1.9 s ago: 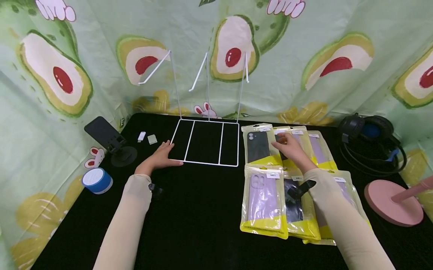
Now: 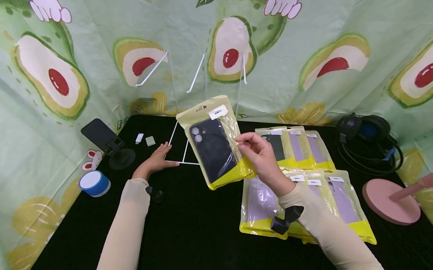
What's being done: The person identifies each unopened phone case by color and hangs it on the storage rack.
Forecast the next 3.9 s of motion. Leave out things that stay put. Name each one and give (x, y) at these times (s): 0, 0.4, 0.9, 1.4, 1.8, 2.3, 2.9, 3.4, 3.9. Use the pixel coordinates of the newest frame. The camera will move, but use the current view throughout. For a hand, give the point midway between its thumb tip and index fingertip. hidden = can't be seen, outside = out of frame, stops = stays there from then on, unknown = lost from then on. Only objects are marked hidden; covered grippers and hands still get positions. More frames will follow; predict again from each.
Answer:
black phone case in yellow pouch: (213, 144) (204, 132) (204, 123) (208, 101) (210, 94) (207, 88) stops
right hand: (238, 143) (228, 132) (225, 123) (224, 102) (226, 99) (238, 117) (270, 139) (289, 143) (287, 147)

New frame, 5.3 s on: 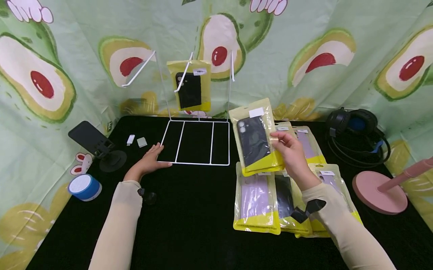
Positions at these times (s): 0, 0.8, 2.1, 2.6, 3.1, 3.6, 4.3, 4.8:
black phone case in yellow pouch: (255, 139) (187, 136) (189, 95) stops
purple phone case in yellow pouch: (286, 128) (286, 128) (286, 128) (286, 128) (286, 128) (286, 128) (279, 146) (283, 134)
right hand: (271, 138) (216, 135) (223, 112) (244, 125) (272, 135) (295, 137) (291, 146) (296, 137)

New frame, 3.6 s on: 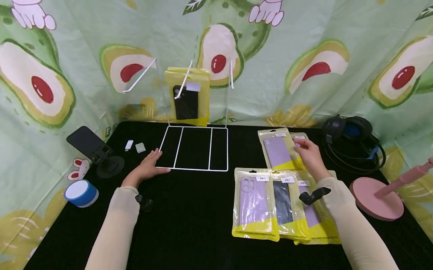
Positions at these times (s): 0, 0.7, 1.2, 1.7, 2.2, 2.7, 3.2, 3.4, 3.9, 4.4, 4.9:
purple phone case in yellow pouch: (277, 151) (277, 151) (281, 140) (266, 127) (244, 126) (238, 123) (236, 105) (235, 100) (230, 91) stops
purple phone case in yellow pouch: (300, 140) (300, 140) (300, 140) (300, 140) (300, 140) (300, 140) (300, 140) (300, 140) (300, 140) (300, 140) (296, 150)
right hand: (293, 143) (289, 152) (294, 142) (284, 133) (268, 132) (257, 127) (251, 110) (249, 106) (259, 116) (286, 133) (302, 141)

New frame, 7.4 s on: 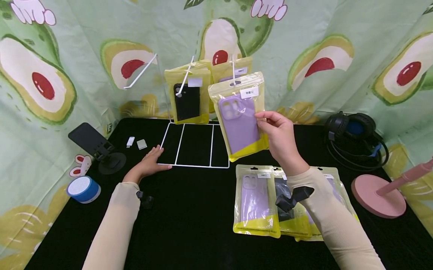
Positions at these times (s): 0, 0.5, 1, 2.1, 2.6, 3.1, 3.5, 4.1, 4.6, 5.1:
purple phone case in yellow pouch: (239, 119) (239, 108) (236, 98) (231, 92) stops
purple phone case in yellow pouch: (256, 200) (256, 200) (256, 200) (256, 200) (256, 200) (256, 200) (249, 203) (252, 182) (246, 155) (238, 126)
right hand: (257, 119) (251, 108) (247, 100) (271, 134) (274, 163) (270, 192) (266, 199) (268, 174) (267, 146) (262, 120)

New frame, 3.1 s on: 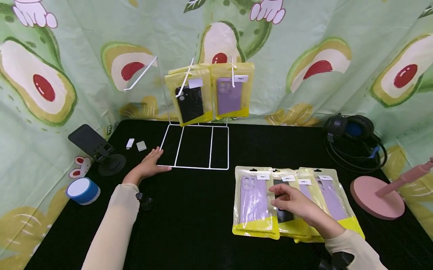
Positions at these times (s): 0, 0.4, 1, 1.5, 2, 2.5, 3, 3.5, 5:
purple phone case in yellow pouch: (254, 201) (249, 204) (252, 183) (245, 156) (237, 127) (236, 122) (240, 125) (242, 126) (230, 97)
right hand: (269, 194) (265, 200) (267, 176) (266, 147) (261, 121) (257, 114) (261, 113) (263, 112) (266, 118)

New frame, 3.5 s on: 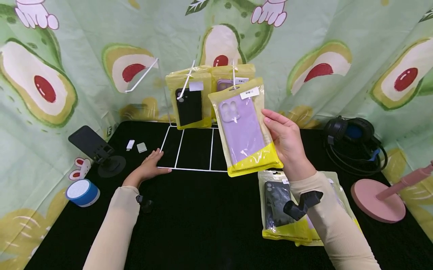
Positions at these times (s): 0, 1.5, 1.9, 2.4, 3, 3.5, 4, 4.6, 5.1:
purple phone case in yellow pouch: (243, 128) (231, 99) stops
black phone case in yellow pouch: (279, 204) (279, 204) (279, 204) (279, 204) (278, 203) (274, 198) (238, 184) (196, 155) (189, 139)
right hand: (264, 114) (267, 120) (277, 142) (296, 170) (297, 194) (288, 184) (251, 174) (217, 146) (211, 130)

